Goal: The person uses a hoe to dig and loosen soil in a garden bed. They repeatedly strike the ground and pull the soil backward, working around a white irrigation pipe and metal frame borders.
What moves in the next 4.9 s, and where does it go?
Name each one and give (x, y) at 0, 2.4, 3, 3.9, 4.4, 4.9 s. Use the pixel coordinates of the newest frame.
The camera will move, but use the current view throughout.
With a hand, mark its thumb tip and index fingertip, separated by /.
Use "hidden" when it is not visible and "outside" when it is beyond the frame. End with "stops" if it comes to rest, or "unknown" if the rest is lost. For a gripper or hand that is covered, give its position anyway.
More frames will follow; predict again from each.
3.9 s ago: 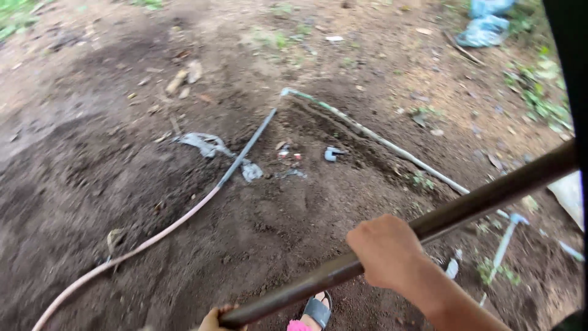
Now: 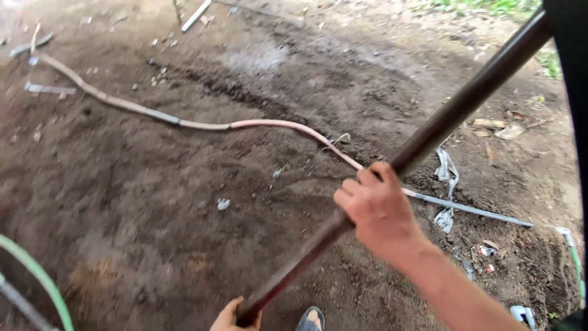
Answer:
hoe with dark wooden handle: (377, 195) outside (66, 295) (189, 216) (189, 216) hidden
left hand: (239, 294)/(245, 306) outside (63, 323)/(77, 302) (234, 283)/(239, 279) (317, 243)/(324, 242) (345, 165)/(350, 168)
right hand: (350, 204)/(344, 203) (134, 310)/(133, 259) outside unknown

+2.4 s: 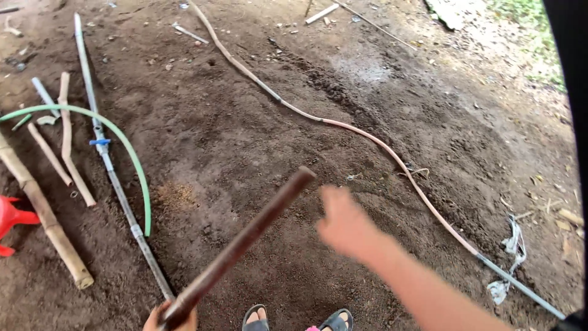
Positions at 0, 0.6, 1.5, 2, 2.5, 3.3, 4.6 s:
hoe with dark wooden handle: (234, 253) (212, 200) (323, 181) (323, 181) hidden hidden hidden
left hand: (177, 286)/(181, 284) (204, 219)/(213, 209) (335, 250)/(332, 249) (417, 249)/(421, 252) (448, 196)/(450, 200) (543, 276)/(540, 286) outside
right hand: (320, 229)/(319, 194) (361, 320)/(354, 312) unknown

